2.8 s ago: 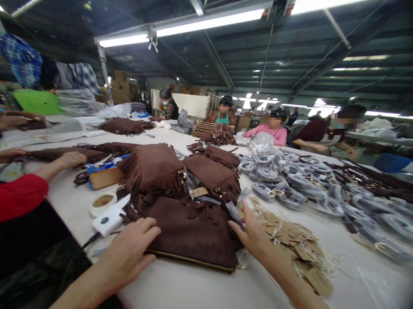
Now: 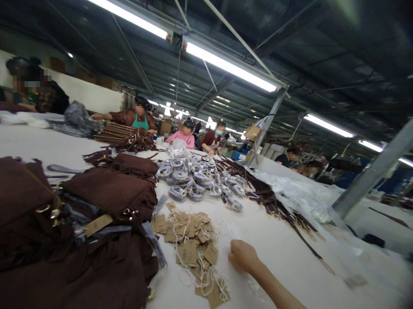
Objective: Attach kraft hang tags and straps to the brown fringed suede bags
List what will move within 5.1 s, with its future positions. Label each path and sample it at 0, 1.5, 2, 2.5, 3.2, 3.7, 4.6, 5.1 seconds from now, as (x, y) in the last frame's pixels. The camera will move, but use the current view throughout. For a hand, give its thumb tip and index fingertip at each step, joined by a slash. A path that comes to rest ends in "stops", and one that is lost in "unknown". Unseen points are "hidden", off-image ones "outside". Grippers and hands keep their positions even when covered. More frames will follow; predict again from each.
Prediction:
brown fringed suede bag: (81, 276) (81, 276) (81, 276) (81, 276) (81, 276) (81, 276) (81, 276) (72, 303)
coiled plastic-wrapped strap with gold clasp: hidden (195, 189) (125, 256) (88, 282) (135, 277) outside outside (131, 285)

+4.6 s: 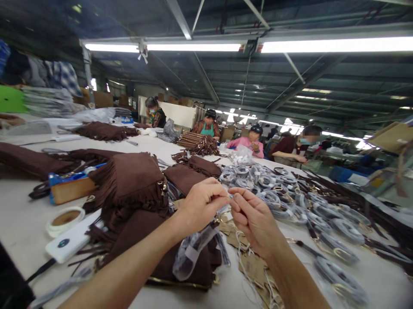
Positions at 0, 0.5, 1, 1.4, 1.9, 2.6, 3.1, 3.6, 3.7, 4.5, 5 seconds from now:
brown fringed suede bag: (155, 249) (162, 245) (163, 250) (153, 239) (161, 235) (169, 232) (170, 231) (172, 232) (172, 232) (169, 233) (168, 232)
coiled plastic-wrapped strap with gold clasp: (190, 253) (210, 250) (194, 275) (183, 292) (211, 297) outside stops
left hand: (227, 198)/(227, 210) (177, 282)/(199, 244) (161, 230)/(165, 237) (168, 264)/(166, 268) (183, 255)/(195, 256) (194, 263)/(205, 251) (195, 251)/(205, 252) (195, 257)/(200, 253) (198, 258)/(200, 253) (190, 249)/(199, 253) (193, 246)/(198, 251)
right hand: (233, 194)/(232, 197) (243, 207)/(237, 214) unknown

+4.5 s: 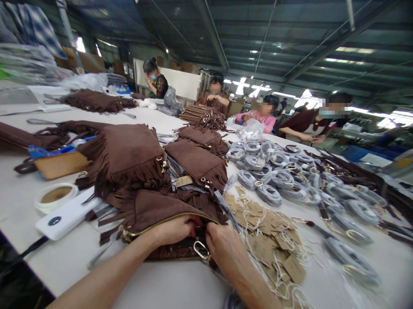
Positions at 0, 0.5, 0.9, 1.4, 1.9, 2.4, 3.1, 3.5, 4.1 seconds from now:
coiled plastic-wrapped strap with gold clasp: (234, 300) (234, 300) (231, 288) (226, 275) (224, 273) stops
left hand: (192, 229)/(202, 232) (196, 228)/(201, 231) (203, 232)/(196, 236) (202, 230)/(201, 231) (199, 229)/(198, 233) stops
right hand: (213, 233)/(209, 239) (207, 231)/(205, 232) (208, 228)/(210, 229) (208, 229)/(208, 225) (210, 228)/(209, 227) (206, 228)/(203, 230) (209, 225)/(206, 227) stops

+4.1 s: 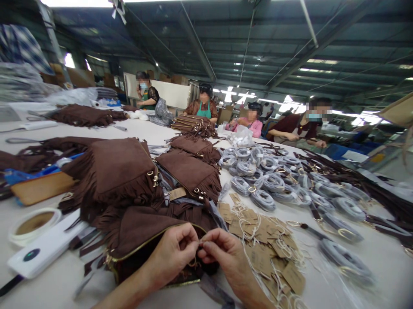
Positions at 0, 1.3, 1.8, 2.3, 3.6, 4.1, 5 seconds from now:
brown fringed suede bag: (156, 233) (165, 250) (167, 243) (164, 242) (162, 255) (159, 259) (156, 260)
left hand: (195, 244)/(194, 251) (144, 251)/(150, 258) (154, 259)/(161, 270) (96, 298)/(125, 272) (58, 305)/(91, 285) (78, 287)/(89, 288) (80, 281)/(93, 278)

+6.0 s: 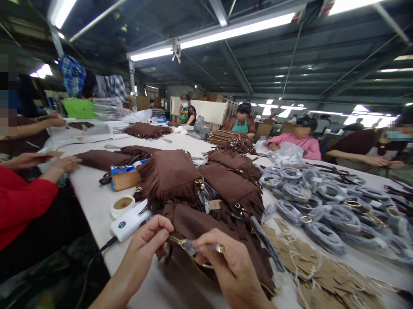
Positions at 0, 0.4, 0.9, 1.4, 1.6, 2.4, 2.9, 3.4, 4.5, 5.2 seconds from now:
brown fringed suede bag: (213, 240) (215, 240) (215, 236) (207, 236) (211, 239) (211, 238) (199, 249) (213, 247) (211, 240) (207, 238)
left hand: (172, 229)/(173, 234) (166, 219)/(164, 221) (167, 219)/(167, 219) (160, 214)/(156, 212) (165, 219)/(161, 217) (163, 218)/(160, 217) (145, 215)/(140, 213) (195, 248)/(204, 242) (262, 302)/(277, 305) (305, 262)/(303, 268)
right hand: (200, 243)/(192, 253) (192, 253)/(182, 268) (178, 249)/(178, 250) (200, 252)/(198, 265) (198, 257)/(198, 270) (166, 234)/(167, 240) outside outside (350, 300)/outside (372, 292)/outside

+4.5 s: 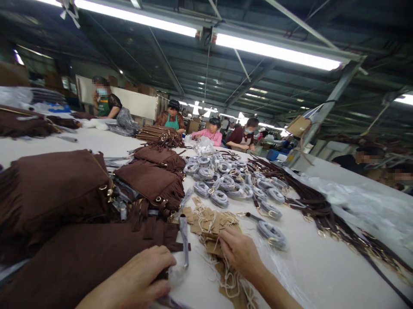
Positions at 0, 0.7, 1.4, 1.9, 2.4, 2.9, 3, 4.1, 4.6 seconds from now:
brown fringed suede bag: (97, 262) (79, 267) (79, 267) (79, 267) (85, 270) (93, 266) (92, 266) (89, 260) (89, 260)
kraft hang tag with string: hidden (209, 232) (208, 238) (191, 249) (214, 297) (208, 300) (207, 306) (200, 303) (196, 287)
left hand: (162, 288)/(176, 279) (200, 229)/(199, 234) (203, 238)/(197, 242) (196, 235)/(195, 244) (179, 268)/(181, 267) (176, 266)/(184, 275) (173, 275)/(181, 287) (175, 280)/(180, 278) (175, 272)/(171, 279)
right hand: (223, 239)/(222, 247) (228, 228)/(232, 240) (229, 224)/(228, 234) (225, 230)/(218, 217) (202, 243)/(198, 261) (191, 259)/(190, 278) (191, 266)/(193, 288) (183, 261)/(179, 275) (181, 260)/(174, 260)

